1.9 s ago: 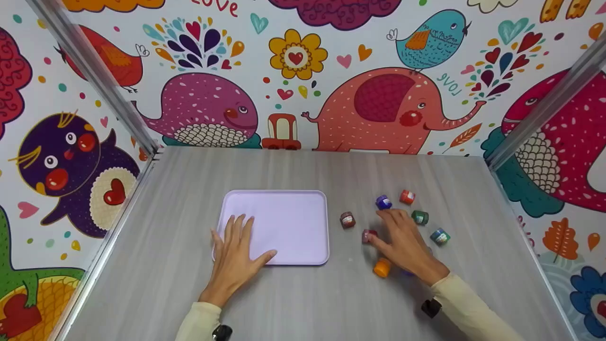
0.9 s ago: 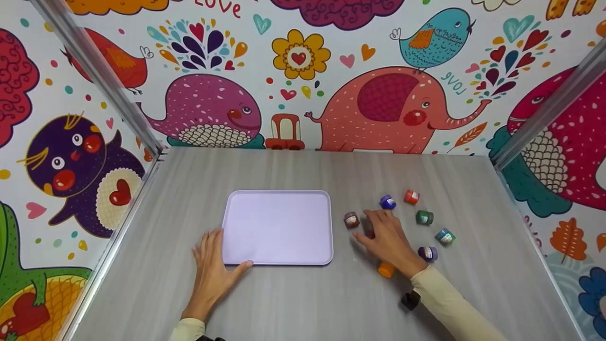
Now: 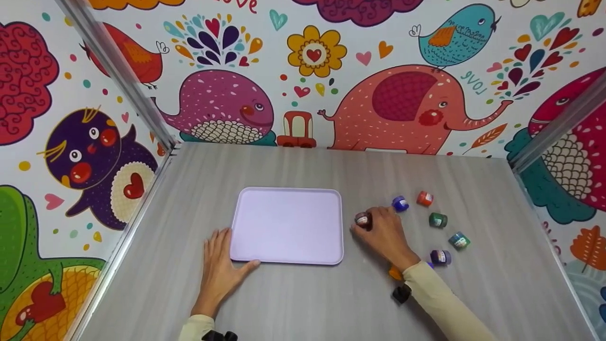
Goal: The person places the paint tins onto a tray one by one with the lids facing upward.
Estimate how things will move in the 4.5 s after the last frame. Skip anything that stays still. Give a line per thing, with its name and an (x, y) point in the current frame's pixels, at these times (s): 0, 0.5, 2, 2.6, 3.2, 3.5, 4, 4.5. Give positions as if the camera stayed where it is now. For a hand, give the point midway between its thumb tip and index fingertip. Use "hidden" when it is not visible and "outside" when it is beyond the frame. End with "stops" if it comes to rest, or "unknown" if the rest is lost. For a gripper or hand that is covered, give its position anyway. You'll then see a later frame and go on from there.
brown paint tin: (363, 220) (362, 220) (293, 236) (267, 241) (259, 243) stops
right hand: (359, 225) (358, 223) (290, 242) (265, 247) (257, 250) (266, 248) (294, 247) (322, 247)

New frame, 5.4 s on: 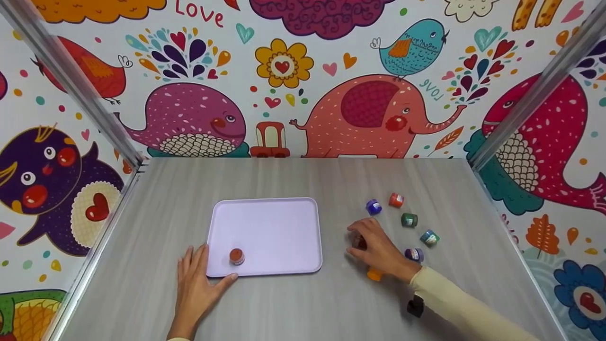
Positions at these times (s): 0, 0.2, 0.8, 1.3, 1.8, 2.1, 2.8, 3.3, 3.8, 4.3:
dark red paint tin: (360, 242) (360, 242) (362, 242) (361, 242) (358, 241) (352, 239) (335, 239) (318, 242) (301, 246) (285, 250)
right hand: (346, 245) (350, 246) (356, 248) (356, 249) (353, 248) (347, 247) (331, 246) (314, 249) (298, 255) (283, 258)

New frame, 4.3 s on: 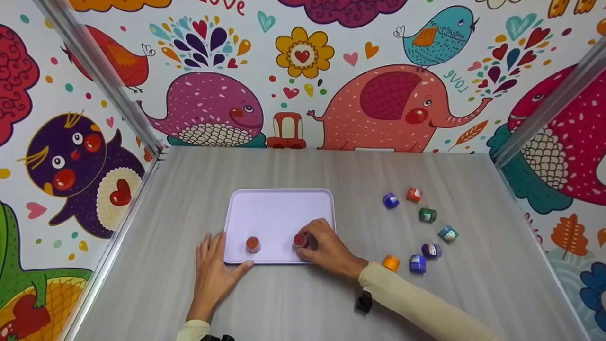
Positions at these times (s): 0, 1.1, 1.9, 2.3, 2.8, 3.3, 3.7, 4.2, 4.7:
dark red paint tin: (300, 241) (279, 245) stops
right hand: (298, 248) (277, 252) (295, 243) (311, 235) (335, 226) (362, 212) (380, 201) (386, 201) (387, 203)

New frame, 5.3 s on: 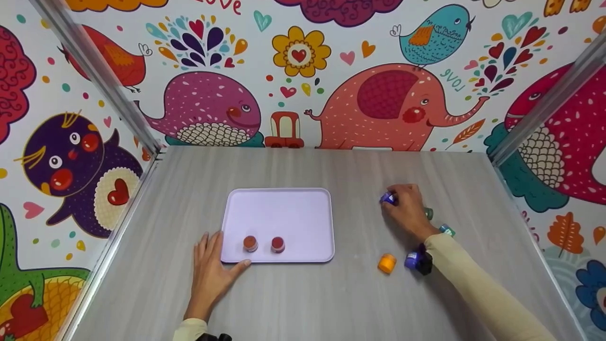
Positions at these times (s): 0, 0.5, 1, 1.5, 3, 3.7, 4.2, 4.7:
dark blue paint tin: (389, 198) (376, 201) (352, 211) (335, 224) (299, 247) (302, 243) stops
right hand: (385, 201) (372, 206) (349, 216) (333, 229) (296, 253) (300, 248) (303, 248) (323, 236)

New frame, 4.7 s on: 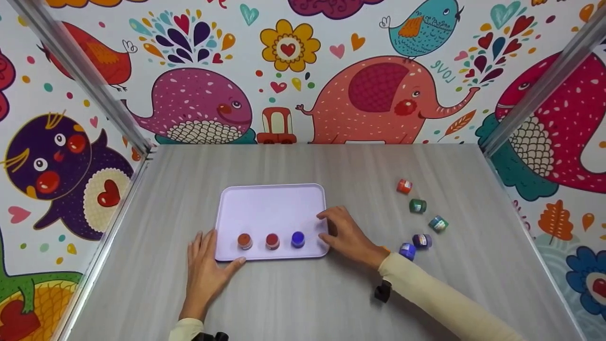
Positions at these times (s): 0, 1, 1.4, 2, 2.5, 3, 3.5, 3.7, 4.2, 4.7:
red-orange paint tin: (404, 187) (404, 187) (404, 186) (404, 186) (404, 186) (404, 187) (391, 188) (384, 189) (365, 194) (350, 200)
right hand: (318, 232) (362, 199) (381, 192) (399, 189) (402, 190) (401, 192) (390, 193) (382, 196) (363, 200) (347, 206)

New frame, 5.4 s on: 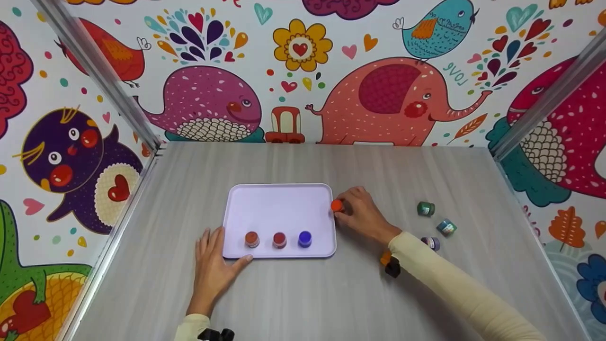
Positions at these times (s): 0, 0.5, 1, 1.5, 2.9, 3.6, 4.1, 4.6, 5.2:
red-orange paint tin: (338, 206) (324, 208) (305, 211) (286, 211) (269, 218) stops
right hand: (334, 213) (320, 217) (303, 219) (284, 218) (267, 225) (293, 217) (317, 212) (342, 210) (373, 206)

